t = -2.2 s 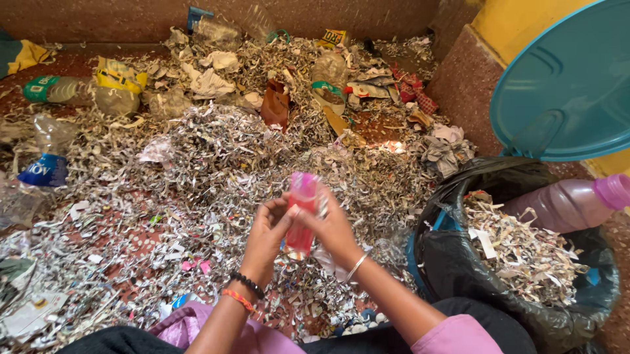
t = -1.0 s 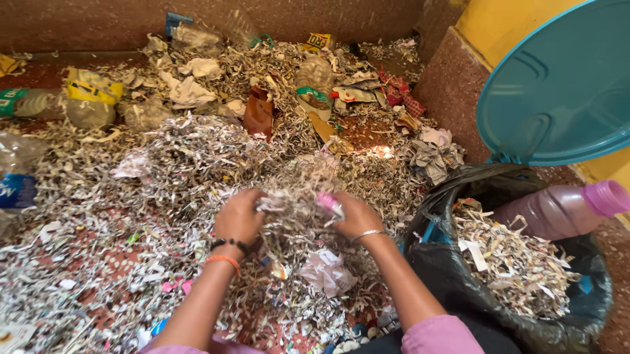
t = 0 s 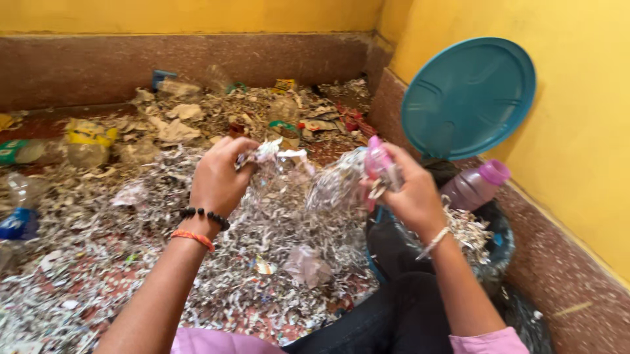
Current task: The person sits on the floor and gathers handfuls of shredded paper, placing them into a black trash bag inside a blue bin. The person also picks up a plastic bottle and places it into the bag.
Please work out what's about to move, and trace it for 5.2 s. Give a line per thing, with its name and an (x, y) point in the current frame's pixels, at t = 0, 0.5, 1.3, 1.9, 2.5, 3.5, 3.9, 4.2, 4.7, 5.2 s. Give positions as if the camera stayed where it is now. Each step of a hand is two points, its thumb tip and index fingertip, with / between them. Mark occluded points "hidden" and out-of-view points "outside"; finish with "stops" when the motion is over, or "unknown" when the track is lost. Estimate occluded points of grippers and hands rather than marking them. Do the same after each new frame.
pink and red carton: (375, 171) (515, 178) (452, 213) (421, 229) stops
crumpled pale lilac paper: (308, 265) (308, 265) (308, 265) (308, 265) (308, 265) (286, 252) (285, 228) (279, 239) (278, 244) (269, 211)
handful of shredded paper: (315, 175) (442, 177) (413, 228) (422, 225) stops
handful of shredded paper: hidden hidden hidden hidden hidden (268, 235) (254, 232) (251, 235) (258, 246) (244, 207)
left hand: (256, 165)/(256, 148) (416, 141)/(422, 122) (404, 243)/(398, 213) (386, 216)/(381, 206) (315, 244)/(301, 177) (249, 262)/(258, 231) (235, 231)/(238, 220) (243, 242)/(232, 218) (241, 258)/(248, 247) (236, 222)/(233, 208)
right hand: (365, 185)/(379, 144) (504, 188)/(510, 153) (410, 271)/(394, 232) (425, 260)/(425, 196) (324, 238)/(321, 186) (291, 252)/(280, 221) (284, 224)/(282, 203) (278, 227)/(275, 215) (285, 248)/(273, 222) (277, 212)/(270, 199)

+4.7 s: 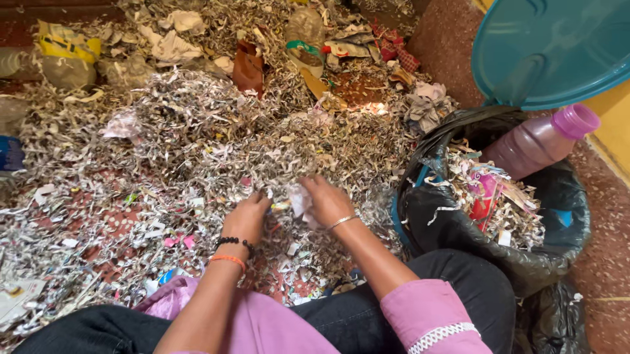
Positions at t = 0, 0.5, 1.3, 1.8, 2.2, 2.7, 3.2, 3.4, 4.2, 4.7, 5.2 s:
crumpled pale lilac paper: (303, 205) (303, 173) (351, 153) outside (555, 226) (478, 224) (532, 228) stops
handful of shredded paper: (279, 204) (269, 163) (280, 139) (612, 102) (523, 201) (461, 203) (475, 191) stops
left hand: (259, 214)/(266, 203) (258, 181)/(255, 164) (253, 146)/(264, 126) outside (523, 210)/(534, 157) (456, 242)/(452, 184) (462, 184)/(454, 143) (454, 167)/(449, 136) (461, 211)/(451, 155) (320, 215)/(296, 136) (293, 216)/(269, 157)
right hand: (310, 209)/(297, 178) (310, 173)/(302, 156) (360, 152)/(357, 124) outside (558, 235)/(590, 180) (475, 260)/(473, 199) (532, 262)/(529, 200) (522, 296)/(506, 267) (510, 212)/(528, 172) (331, 209)/(330, 155) (297, 202)/(304, 148)

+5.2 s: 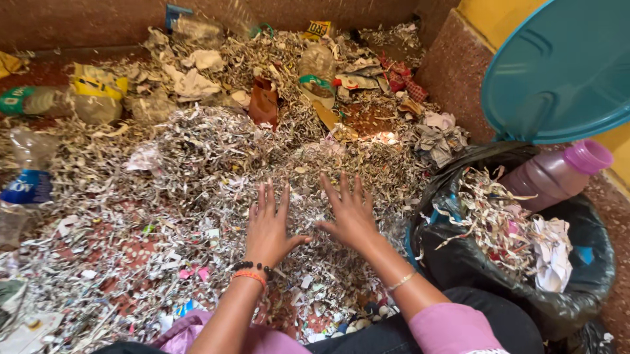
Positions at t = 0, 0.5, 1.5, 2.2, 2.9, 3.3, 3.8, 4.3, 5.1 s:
handful of shredded paper: hidden (311, 218) (308, 213) (305, 191) (286, 196) (290, 195) (310, 190) (376, 162) (525, 234)
left hand: (310, 241)/(286, 183) (286, 224)/(291, 206) (289, 220)/(271, 187) (261, 198)/(263, 185) (232, 214)/(237, 198) (226, 210)/(231, 193) (230, 211)/(234, 194) (278, 183)/(284, 163) (509, 239)/(531, 189)
right hand: (314, 227)/(320, 174) (335, 229)/(318, 198) (328, 220)/(328, 172) (341, 194)/(334, 180) (333, 212)/(327, 196) (336, 211)/(327, 193) (348, 195)/(343, 174) (430, 168)/(433, 149) (573, 258)/(582, 204)

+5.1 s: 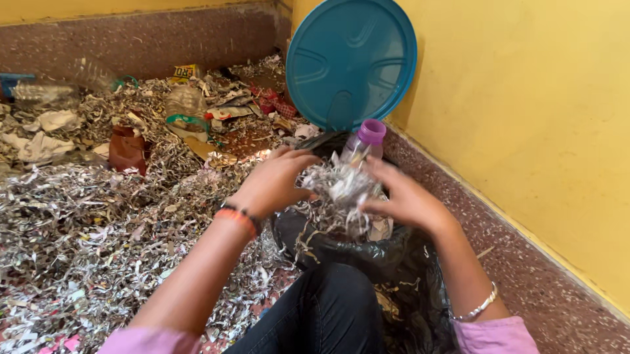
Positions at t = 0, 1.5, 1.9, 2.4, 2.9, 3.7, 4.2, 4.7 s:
crumpled white paper sheet: outside outside outside outside outside hidden hidden (121, 232)
handful of shredded paper: (337, 189) (329, 197) (340, 193) (355, 187) stops
large clump of shredded paper: (59, 202) (59, 202) (59, 202) (59, 202) (59, 202) (65, 203) (76, 174) (164, 224)
left hand: (317, 194)/(319, 153) (307, 210)/(293, 175) (275, 223)/(243, 164) (170, 253)/(125, 200) (129, 243)/(83, 204) (77, 243)/(33, 224) (60, 217)/(28, 179) (139, 281)/(111, 228)
right hand: (364, 195)/(362, 155) (325, 230)/(314, 200) (283, 213)/(273, 174) (174, 248)/(156, 206) (171, 244)/(151, 205) (99, 230)/(93, 192) (126, 201)/(131, 175) (216, 240)/(204, 193)

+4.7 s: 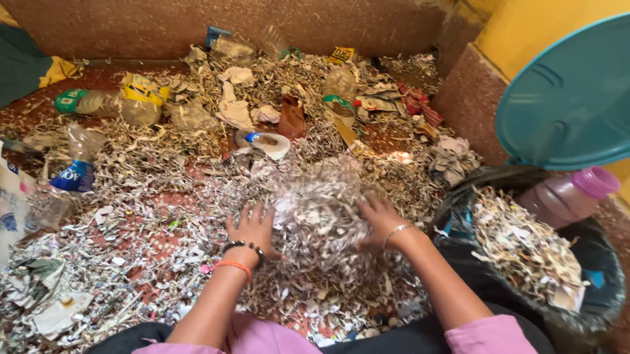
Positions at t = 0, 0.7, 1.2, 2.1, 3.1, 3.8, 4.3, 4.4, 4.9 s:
crumpled white paper sheet: (285, 209) (303, 210) (301, 206) (292, 206) (293, 193) (284, 169) (411, 153) (483, 164) (480, 228)
large clump of shredded paper: (320, 214) (323, 222) (328, 222) (336, 190) (323, 209) (337, 185) (522, 183) (580, 205) (512, 248)
left hand: (284, 258)/(272, 201) (286, 227)/(284, 201) (308, 217)/(286, 187) (289, 221)/(280, 198) (282, 211)/(284, 185) (271, 194)/(280, 168) (386, 175)/(403, 150) (446, 184)/(469, 164) (487, 270)/(483, 218)
right hand: (356, 245)/(355, 195) (329, 242)/(321, 207) (339, 222)/(342, 177) (363, 190)/(361, 162) (353, 208)/(336, 195) (368, 190)/(351, 182) (566, 215)/(538, 175) (626, 234)/(598, 192) (507, 292)/(509, 249)

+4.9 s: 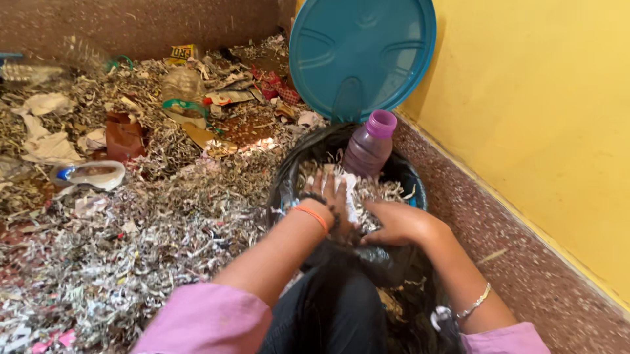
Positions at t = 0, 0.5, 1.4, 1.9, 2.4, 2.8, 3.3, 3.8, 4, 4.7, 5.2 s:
large clump of shredded paper: (366, 202) (368, 200) (387, 206) stops
handful of shredded paper: hidden hidden hidden hidden (201, 221) (177, 217) (150, 174) (176, 233) (177, 243) (152, 205) (155, 204)
left hand: (353, 228)/(342, 181) (355, 229)/(343, 182) (259, 223)/(232, 151) (189, 249)/(154, 200) (188, 244)/(189, 226) (139, 227)/(143, 214) (90, 220)/(85, 201) (155, 249)/(121, 222) (169, 258)/(143, 226) (51, 243)/(44, 226) (67, 247)/(61, 228)
right hand: (367, 244)/(365, 203) (365, 254)/(365, 200) (252, 230)/(244, 174) (206, 234)/(194, 184) (196, 211)/(204, 161) (199, 197)/(194, 172) (203, 176)/(197, 149) (187, 219)/(195, 175) (194, 245)/(181, 198) (231, 173)/(218, 156) (196, 188)/(190, 168)

